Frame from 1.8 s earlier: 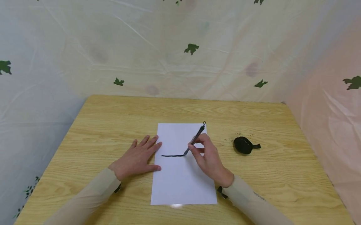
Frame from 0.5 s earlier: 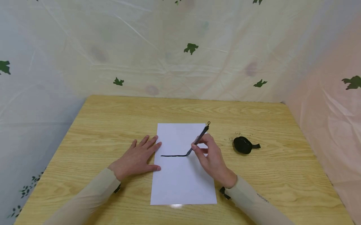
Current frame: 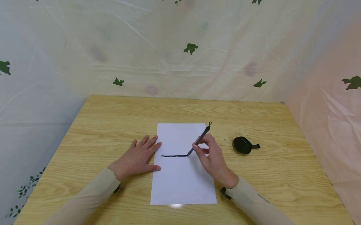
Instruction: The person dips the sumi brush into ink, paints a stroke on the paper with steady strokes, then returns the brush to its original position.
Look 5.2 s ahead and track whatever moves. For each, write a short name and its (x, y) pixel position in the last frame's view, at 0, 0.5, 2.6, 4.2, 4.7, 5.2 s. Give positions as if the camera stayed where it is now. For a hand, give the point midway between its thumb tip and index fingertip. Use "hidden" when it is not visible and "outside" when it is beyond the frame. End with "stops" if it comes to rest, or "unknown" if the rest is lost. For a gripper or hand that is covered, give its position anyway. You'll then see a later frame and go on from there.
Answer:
black sumi brush: (200, 139) (201, 139) (209, 139) (215, 140) stops
right hand: (196, 144) (197, 145) (205, 144) (210, 144) stops

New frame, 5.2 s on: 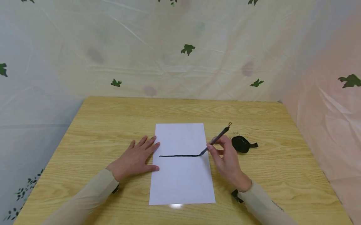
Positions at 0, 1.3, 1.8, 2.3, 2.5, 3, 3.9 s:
black sumi brush: (215, 139) (218, 139) (218, 139) (220, 138) (221, 138) (228, 137) (280, 136)
right hand: (210, 144) (212, 143) (213, 143) (214, 142) (216, 141) (224, 139) (265, 135)

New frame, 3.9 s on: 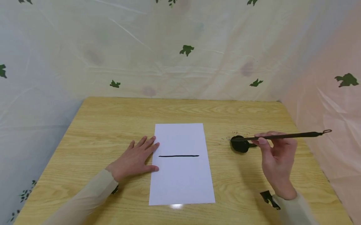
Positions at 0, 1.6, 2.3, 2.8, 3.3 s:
black sumi brush: (279, 136) hidden (250, 162) (253, 163) (255, 163)

